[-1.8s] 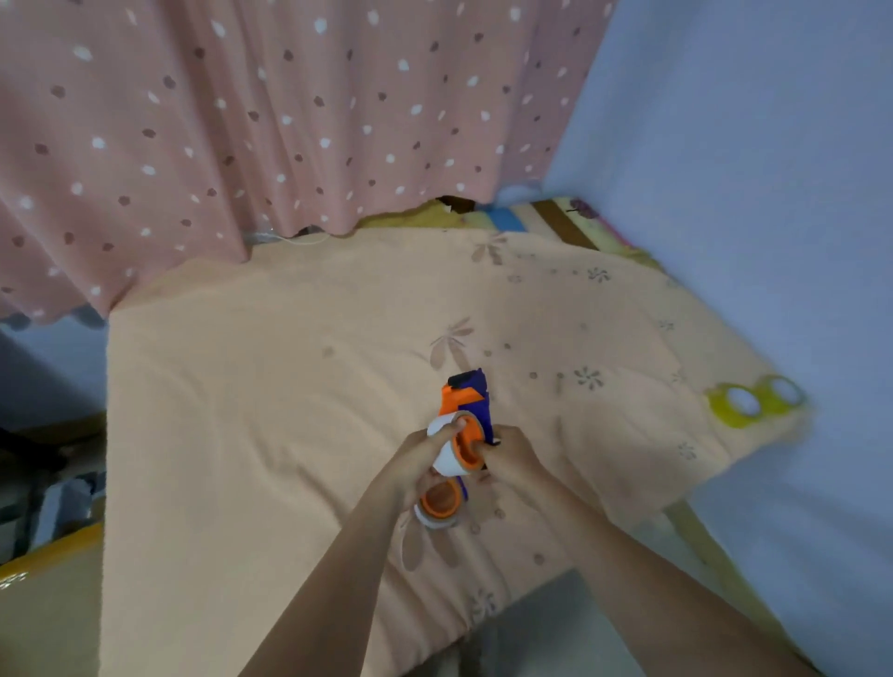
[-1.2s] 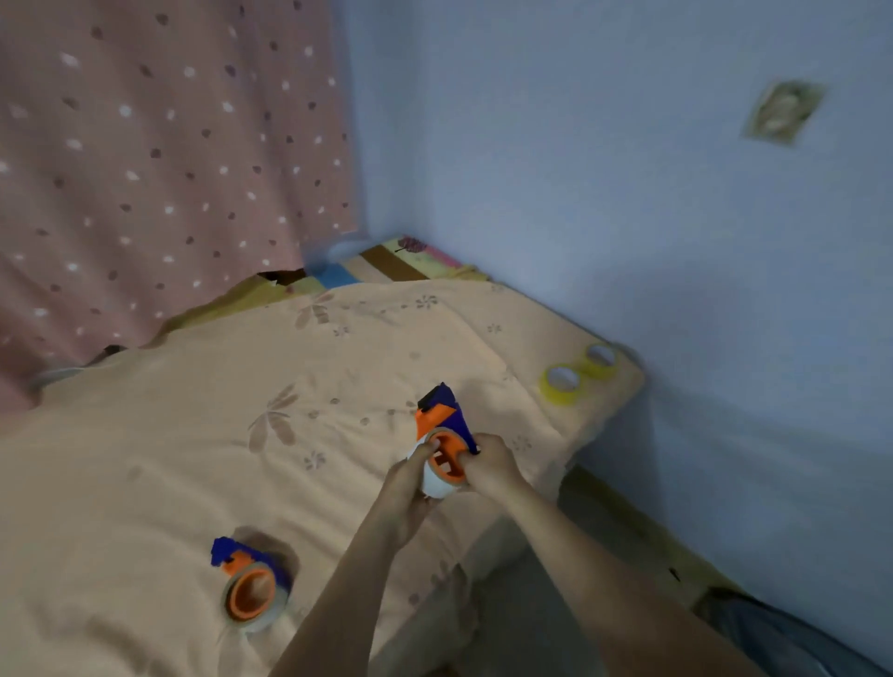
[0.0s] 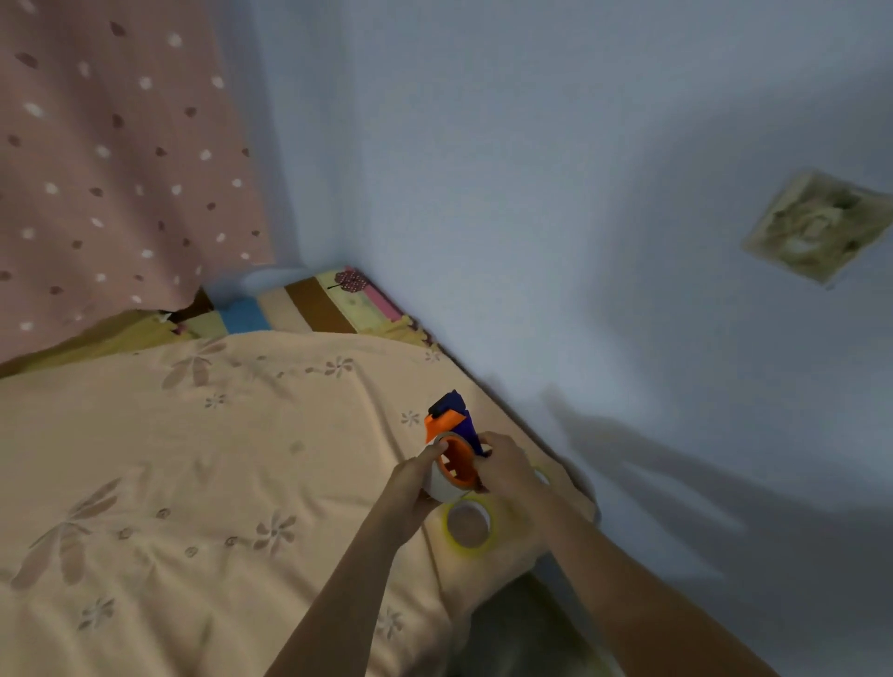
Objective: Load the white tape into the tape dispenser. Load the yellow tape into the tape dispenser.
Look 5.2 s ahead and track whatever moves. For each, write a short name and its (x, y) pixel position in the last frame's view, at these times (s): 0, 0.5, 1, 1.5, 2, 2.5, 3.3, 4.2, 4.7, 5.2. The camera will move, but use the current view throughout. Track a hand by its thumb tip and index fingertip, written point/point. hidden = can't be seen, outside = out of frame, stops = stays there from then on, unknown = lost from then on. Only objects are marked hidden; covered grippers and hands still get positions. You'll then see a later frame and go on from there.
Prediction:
blue and orange tape dispenser: (453, 430) (424, 396) (420, 395) (394, 382) (369, 414) (334, 454) (352, 468) (367, 411) (378, 395) (366, 392)
white tape roll: (451, 468) (426, 429) (418, 430) (408, 416) (408, 420) (426, 448) (425, 458) stops
yellow tape roll: (469, 525) (469, 525) (469, 525) (469, 525) (469, 525) (469, 525) (461, 526) (403, 440) (384, 437) (369, 434)
left hand: (448, 445)/(452, 445) (424, 410)/(424, 411) (419, 407)/(416, 408) (404, 387)/(415, 386) (368, 420)/(370, 423) (336, 459)/(321, 464) (361, 472)/(344, 475) (366, 437)/(371, 424) (391, 439)/(384, 421) (379, 430)/(374, 413)
right hand: (470, 456)/(465, 452) (444, 407)/(434, 404) (444, 401)/(430, 399) (400, 418)/(399, 388) (401, 419)/(400, 395) (421, 468)/(423, 426) (452, 549)/(456, 487) (407, 440)/(396, 410) (405, 396)/(402, 374) (384, 417)/(386, 417)

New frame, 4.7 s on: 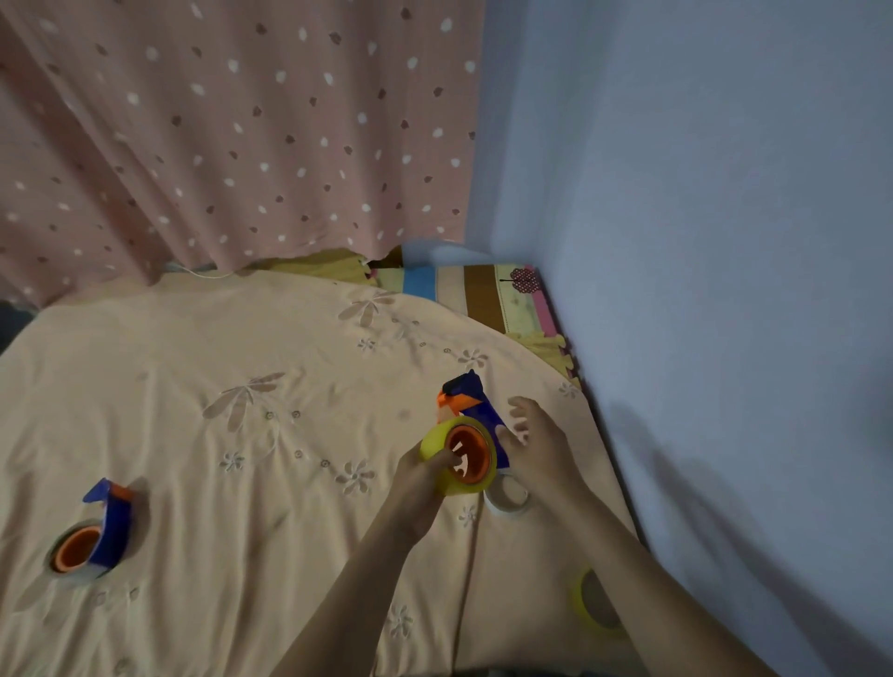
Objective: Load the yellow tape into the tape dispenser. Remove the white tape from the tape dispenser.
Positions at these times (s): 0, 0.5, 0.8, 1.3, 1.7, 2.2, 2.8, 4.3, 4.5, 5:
blue and orange tape dispenser: (470, 412) (465, 401) (396, 407) (180, 480) outside outside outside outside outside outside
yellow tape roll: (459, 455) (452, 442) (388, 448) (179, 534) outside outside outside outside outside outside
left hand: (461, 462)/(466, 440) (456, 447)/(460, 427) (376, 433)/(378, 434) (167, 514)/(181, 512) outside outside outside outside outside (16, 543)/(30, 546)
right hand: (496, 426)/(506, 401) (470, 435)/(474, 435) (397, 433)/(408, 441) (217, 508)/(230, 513) outside outside outside outside (11, 506)/(34, 495) (89, 539)/(121, 530)

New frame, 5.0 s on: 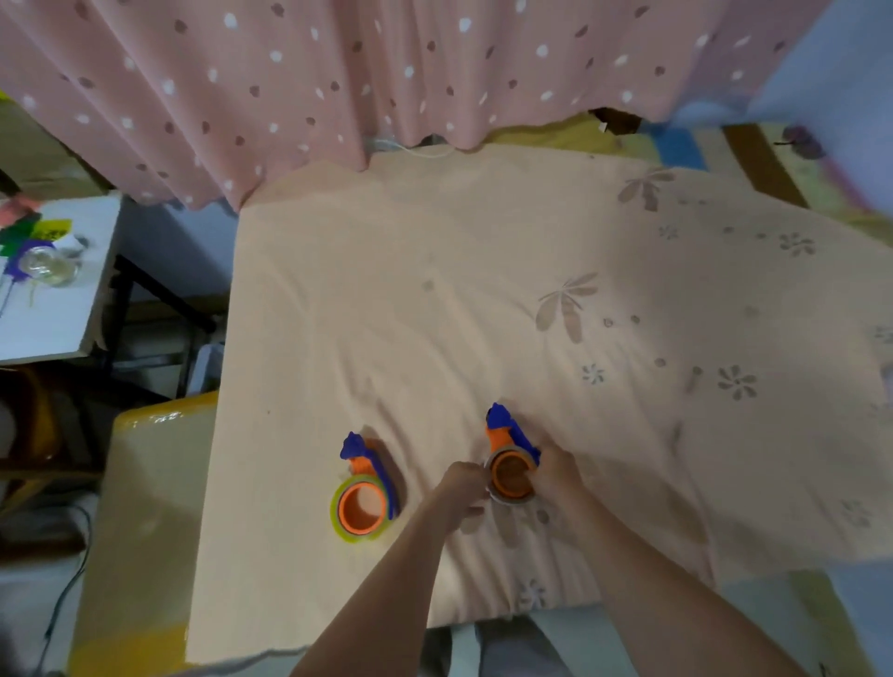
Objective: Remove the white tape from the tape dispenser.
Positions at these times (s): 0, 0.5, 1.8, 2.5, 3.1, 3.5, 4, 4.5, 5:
blue and orange tape dispenser: (509, 447) (530, 378) outside outside outside outside outside outside outside
white tape roll: (511, 476) (518, 421) outside outside outside outside outside outside outside
left hand: (493, 477)/(498, 479) (523, 390)/(526, 405) outside outside outside outside outside outside outside
right hand: (524, 465)/(533, 452) (539, 426)/(540, 429) outside outside outside outside outside outside outside

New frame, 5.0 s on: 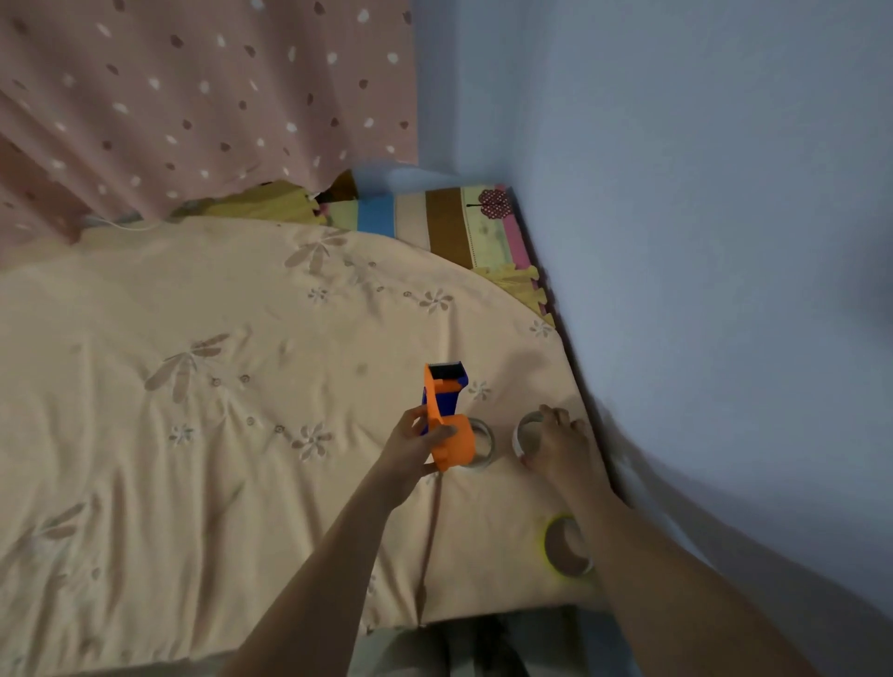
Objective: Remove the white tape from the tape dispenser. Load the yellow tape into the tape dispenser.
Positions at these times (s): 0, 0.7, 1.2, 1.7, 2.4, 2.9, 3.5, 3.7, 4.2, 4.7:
blue and orange tape dispenser: (446, 412) (465, 418) (501, 461) (476, 416) (456, 385) (472, 417) (448, 415) (442, 409) (370, 397) (134, 494)
yellow tape roll: (568, 546) (568, 546) (562, 542) (539, 450) (470, 428) (453, 413) (422, 401) (420, 403) (357, 428) (148, 542)
left hand: (455, 429)/(436, 410) (472, 435)/(461, 412) (503, 484)/(496, 447) (470, 434)/(474, 406) (426, 407)/(437, 386) (433, 400)/(467, 404) (432, 420)/(434, 401) (421, 421)/(426, 403) (339, 441)/(344, 433) (115, 565)/(145, 564)
right hand: (520, 455)/(545, 407) (525, 481)/(568, 440) (536, 564)/(581, 509) (528, 458)/(551, 426) (461, 440)/(481, 400) (443, 411)/(467, 392) (487, 373)/(494, 417) (435, 406)/(443, 435) (380, 435)/(380, 433) (166, 532)/(172, 533)

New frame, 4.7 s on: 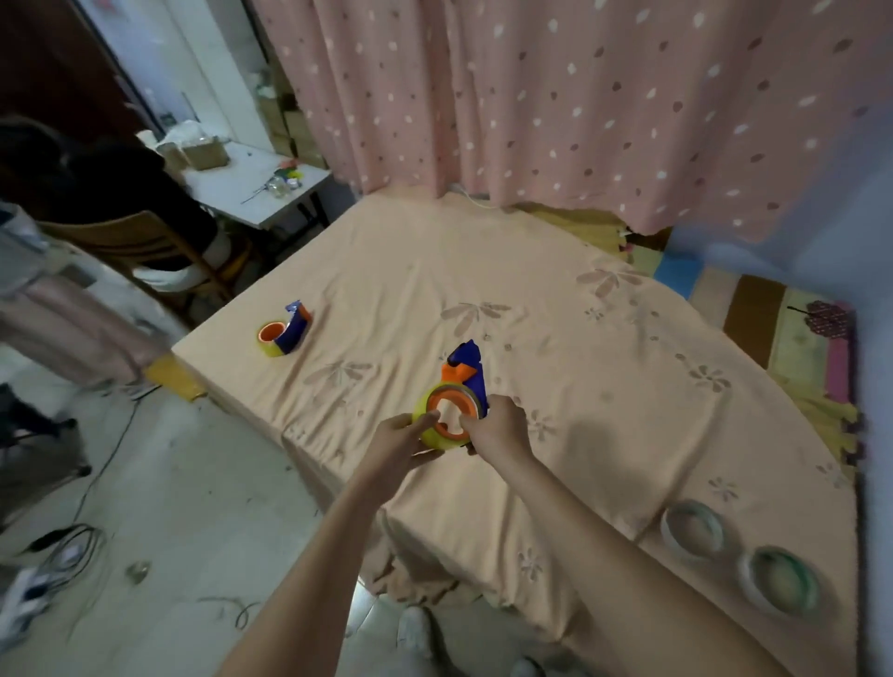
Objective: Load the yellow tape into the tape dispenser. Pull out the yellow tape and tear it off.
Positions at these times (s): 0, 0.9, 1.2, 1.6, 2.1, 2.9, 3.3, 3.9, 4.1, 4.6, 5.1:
blue and orange tape dispenser: (463, 380) (233, 356) (226, 316) (254, 273) (281, 248) (315, 235) (312, 237) (315, 246) stops
yellow tape roll: (448, 416) (206, 389) (205, 343) (231, 292) (257, 264) (286, 255) stops
left hand: (437, 416)/(440, 428) (201, 382)/(222, 399) (204, 343)/(217, 355) (221, 288)/(234, 303) (252, 255)/(281, 266) (294, 259)/(318, 248) (293, 253)/(319, 252) (301, 267)/(318, 258) (295, 262)/(319, 258) (302, 255)/(322, 254) (297, 262)/(321, 255)
right hand: (465, 417)/(468, 421) (242, 390)/(243, 390) (236, 344)/(234, 345) (260, 303)/(256, 303) (275, 277)/(281, 274) (288, 250)/(301, 244) (295, 252)/(290, 249) (316, 236)/(305, 232) (316, 232)/(309, 231) (332, 222)/(323, 220) (334, 212)/(320, 210)

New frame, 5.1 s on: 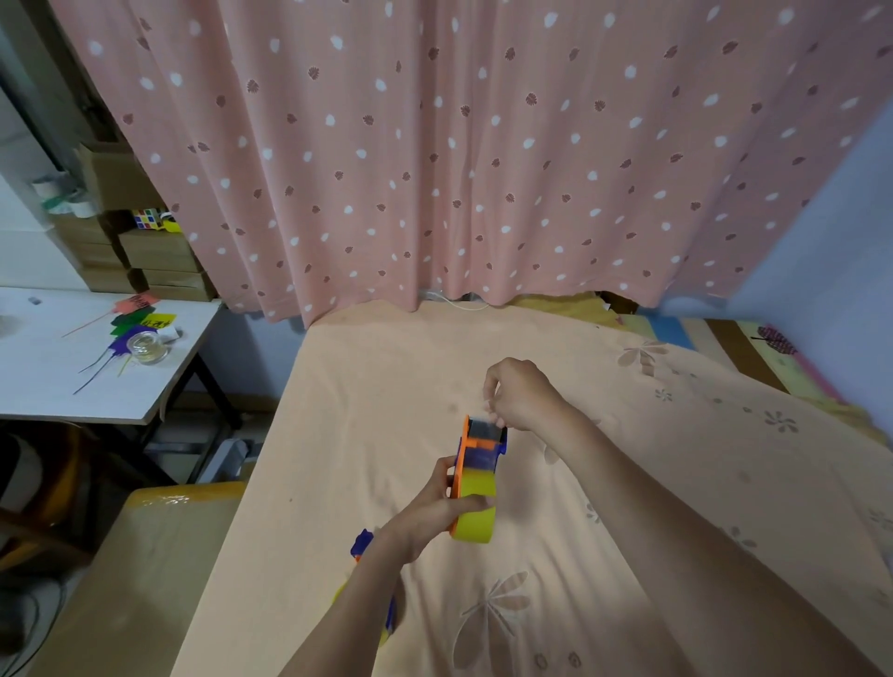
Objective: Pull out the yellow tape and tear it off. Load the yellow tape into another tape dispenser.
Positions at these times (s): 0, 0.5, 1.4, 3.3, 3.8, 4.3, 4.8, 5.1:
blue and orange tape dispenser: (480, 455) (481, 466) (473, 478) (477, 521) (475, 528) (473, 544) stops
yellow tape roll: (474, 505) (472, 521) (449, 522) (475, 555) (478, 555) (478, 579) stops
left hand: (492, 499)/(472, 462) (487, 518)/(478, 477) (447, 486)/(472, 500) (490, 525)/(483, 545) (480, 536)/(484, 553) (477, 559)/(479, 555) (473, 565)/(473, 577) (473, 565)/(468, 583)
right hand: (504, 401)/(490, 406) (487, 396)/(489, 397) (506, 407)/(499, 406) (477, 551)/(472, 546) unknown

